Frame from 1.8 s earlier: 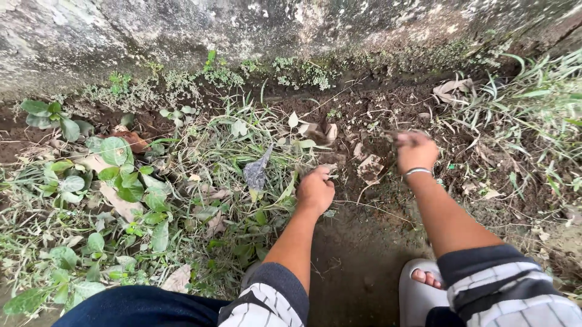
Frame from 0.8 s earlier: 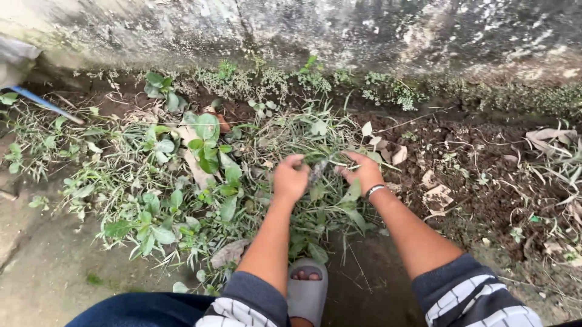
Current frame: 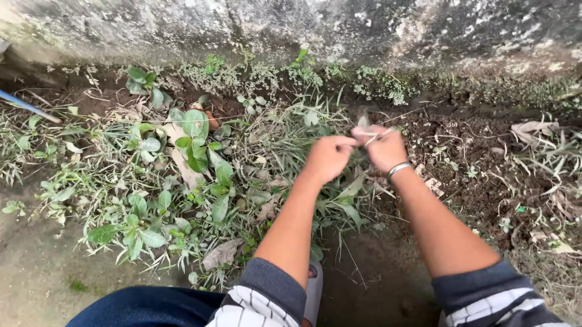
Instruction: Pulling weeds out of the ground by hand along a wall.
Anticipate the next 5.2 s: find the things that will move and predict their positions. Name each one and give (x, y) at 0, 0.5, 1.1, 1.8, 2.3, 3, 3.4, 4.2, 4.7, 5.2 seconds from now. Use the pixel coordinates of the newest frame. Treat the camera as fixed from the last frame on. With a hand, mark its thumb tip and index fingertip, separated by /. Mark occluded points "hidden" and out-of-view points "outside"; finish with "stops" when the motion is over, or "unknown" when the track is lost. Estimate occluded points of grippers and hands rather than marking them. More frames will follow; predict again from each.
bunch of weeds with plastic scraps: (365, 133) (372, 157) (336, 147) (384, 146) (459, 154) (371, 151) (351, 139) (446, 145) (390, 171) (410, 146)
left hand: (344, 149)/(351, 144) (339, 164)/(338, 146) (321, 156)/(319, 143) (325, 166)/(323, 154) (332, 151)/(326, 148) (345, 173)/(329, 153) (340, 167)/(331, 152) (338, 166)/(330, 157) (342, 201)/(344, 195) (351, 173)/(345, 154)
right hand: (360, 131)/(359, 136) (372, 162)/(372, 170) (327, 153)/(327, 147) (379, 143)/(375, 142) (468, 138)/(475, 132) (357, 163)/(377, 148) (344, 148)/(345, 144) (440, 154)/(441, 153) (386, 191)/(390, 177) (406, 154)/(401, 148)

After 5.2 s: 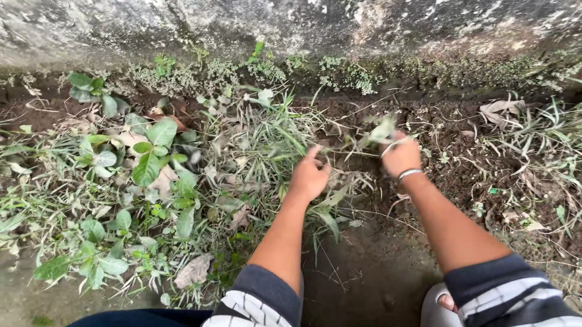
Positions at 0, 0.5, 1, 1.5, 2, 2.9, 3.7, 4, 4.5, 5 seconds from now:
bunch of weeds with plastic scraps: (383, 135) (414, 133) (356, 141) (374, 140) (380, 158) (343, 159) (427, 117) (397, 128) (349, 168) (345, 147)
left hand: (328, 168)/(320, 149) (314, 156)/(315, 160) (341, 164)/(340, 160) (317, 168)/(315, 169) (315, 221)/(318, 199) (328, 159)/(333, 159) (306, 154)/(316, 138) (310, 158)/(317, 147) (318, 168)/(315, 167) (338, 163)/(336, 161)
right hand: (382, 143)/(376, 137) (402, 130)/(400, 131) (353, 148)/(352, 151) (380, 146)/(377, 146) (379, 167)/(383, 163) (340, 170)/(338, 165) (426, 118)/(421, 123) (397, 141)/(391, 145) (347, 174)/(347, 168) (339, 176)/(338, 156)

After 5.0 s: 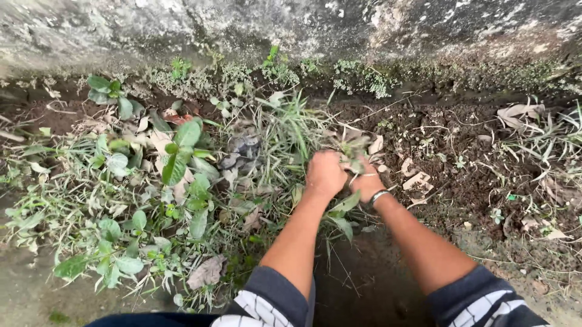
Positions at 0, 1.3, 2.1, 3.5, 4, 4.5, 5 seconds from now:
bunch of weeds with plastic scraps: (351, 151) (408, 129) (459, 123) (408, 141) (391, 153) (360, 162) (463, 121)
left hand: (344, 168)/(343, 166) (312, 141)/(312, 142) (336, 147)/(335, 143) (329, 167)/(328, 146) (343, 163)/(335, 164) (335, 174)/(336, 177) (317, 162)/(301, 155)
right hand: (345, 180)/(344, 160) (417, 140)/(411, 148) (449, 137)/(448, 141) (388, 144)/(382, 157) (375, 165)/(384, 159) (351, 178)/(350, 171) (448, 138)/(456, 137)

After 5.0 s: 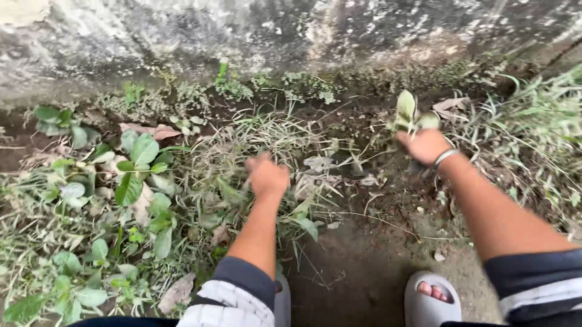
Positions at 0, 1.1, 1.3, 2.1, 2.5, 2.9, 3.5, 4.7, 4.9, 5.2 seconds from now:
bunch of weeds with plastic scraps: (411, 120) outside outside hidden hidden hidden hidden hidden hidden hidden
small gray crumpled scrap with weed bits: (318, 164) (318, 164) (318, 164) (318, 164) (318, 164) (318, 164) (320, 162) (352, 140) (362, 158) (349, 171)
left hand: (285, 164)/(269, 157) outside outside (332, 170)/(335, 165) (327, 197)/(329, 197) (322, 177)/(315, 153) (322, 163)/(323, 155) (324, 188)/(325, 174) (327, 197)/(325, 175) (334, 192)/(326, 178)
right hand: (400, 135)/(407, 134) outside outside outside (376, 161)/(373, 159) (351, 174)/(350, 170) (328, 158)/(325, 158) (350, 152)/(360, 146) (361, 166)/(367, 160) (351, 179)/(352, 168)

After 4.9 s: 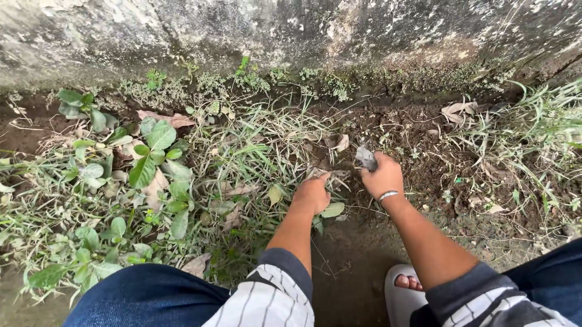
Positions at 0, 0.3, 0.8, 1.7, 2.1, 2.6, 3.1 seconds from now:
small gray crumpled scrap with weed bits: (366, 159) (352, 171) (333, 172) (348, 137) (380, 130) (419, 132) (386, 147)
left hand: (328, 196)/(328, 174) (335, 192)/(329, 177) (329, 173)/(329, 173) (313, 171)/(313, 170) (304, 173)/(305, 172) (330, 160)/(335, 134) (320, 159)/(320, 139)
right hand: (364, 167)/(370, 162) (354, 180)/(355, 168) (337, 176)/(332, 171) (348, 144)/(340, 138) (377, 139)/(369, 132) (407, 129)/(401, 134) (374, 143)/(374, 149)

